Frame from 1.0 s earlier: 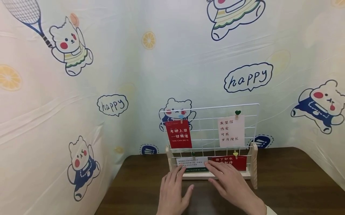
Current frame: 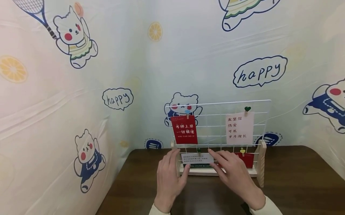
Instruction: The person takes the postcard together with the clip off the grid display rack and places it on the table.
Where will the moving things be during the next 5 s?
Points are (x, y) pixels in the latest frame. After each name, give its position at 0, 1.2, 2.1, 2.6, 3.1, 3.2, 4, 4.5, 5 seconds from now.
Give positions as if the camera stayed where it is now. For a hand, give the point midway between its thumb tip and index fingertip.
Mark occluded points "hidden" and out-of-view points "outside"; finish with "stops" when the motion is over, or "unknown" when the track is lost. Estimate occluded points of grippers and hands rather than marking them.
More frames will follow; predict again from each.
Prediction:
left hand: (180, 157) (177, 146) (176, 141) (172, 136) (172, 134) (172, 133) (172, 129) stops
right hand: (204, 159) (202, 147) (193, 142) (189, 136) (186, 130) (186, 129) (183, 115) (180, 111) (182, 111)

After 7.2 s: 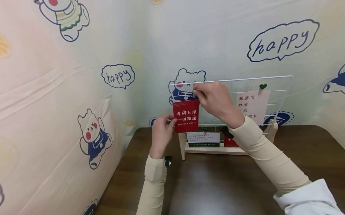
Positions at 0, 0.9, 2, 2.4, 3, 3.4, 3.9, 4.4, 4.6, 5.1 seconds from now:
red postcard with white text and 'YOU CAN DO IT': (186, 116) (176, 135) (163, 144) (161, 146) (159, 149) (159, 153) (157, 158) (156, 162) (156, 163) (155, 165)
wooden clip with blue heart: (194, 94) (195, 119) (193, 138) (191, 143) (191, 148) (190, 154) (189, 156) stops
left hand: (172, 118) (161, 135) (148, 145) (146, 147) (145, 150) (145, 153) (143, 158) (142, 161) (142, 162) (141, 164)
right hand: (188, 90) (189, 117) (187, 137) (186, 142) (187, 149) (186, 152) (186, 155) stops

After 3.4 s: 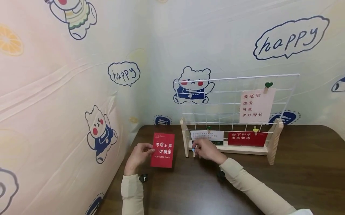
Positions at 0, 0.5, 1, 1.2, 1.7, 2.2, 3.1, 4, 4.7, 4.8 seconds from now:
red postcard with white text and 'YOU CAN DO IT': (163, 150) (155, 159) (150, 162) (150, 163) (150, 163) (151, 163) (149, 163) (147, 166) (156, 168) (157, 169)
left hand: (149, 150) (147, 154) (146, 157) (146, 158) (146, 160) (144, 163) (140, 166) (136, 168) stops

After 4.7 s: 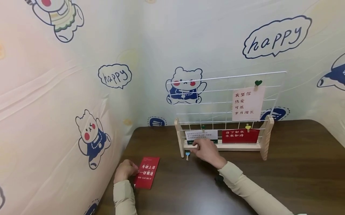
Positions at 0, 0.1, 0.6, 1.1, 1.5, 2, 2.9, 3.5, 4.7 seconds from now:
left hand: (132, 171) (132, 171) (137, 158) (149, 140) (155, 135) (166, 126) (183, 117) (198, 112) (224, 110)
right hand: (187, 149) (188, 148) (190, 146) (193, 142) (197, 135) (204, 126) (216, 110) (224, 101) (242, 84)

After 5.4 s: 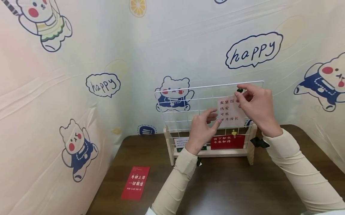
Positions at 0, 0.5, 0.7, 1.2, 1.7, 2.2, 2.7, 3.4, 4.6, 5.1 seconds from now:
pale pink postcard with red text: (231, 112) (231, 112) (233, 111) (234, 111) (233, 110) (232, 110) (231, 111) (225, 117) (212, 133) (205, 138)
wooden clip with dark green heart: (240, 91) (240, 93) (240, 92) (240, 92) (240, 93) (238, 92) (241, 92) (238, 99) (227, 117) (223, 124)
left hand: (215, 115) (215, 114) (216, 113) (217, 112) (215, 112) (215, 112) (213, 112) (207, 117) (194, 132) (188, 137)
right hand: (232, 89) (234, 88) (234, 89) (234, 90) (234, 90) (233, 88) (235, 87) (234, 96) (222, 116) (218, 123)

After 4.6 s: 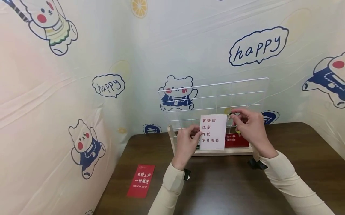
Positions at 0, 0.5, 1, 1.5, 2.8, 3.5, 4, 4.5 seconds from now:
pale pink postcard with red text: (213, 132) (207, 137) (201, 143) (193, 148) (174, 163) (165, 170) (161, 176) (159, 180)
wooden clip with dark green heart: (231, 116) (226, 123) (219, 130) (214, 136) (197, 155) (191, 160) (188, 160) (186, 162)
left hand: (197, 130) (191, 136) (186, 141) (179, 146) (161, 161) (151, 169) (147, 174) (146, 177)
right hand: (226, 114) (221, 122) (215, 129) (210, 135) (192, 154) (186, 159) (184, 158) (182, 159)

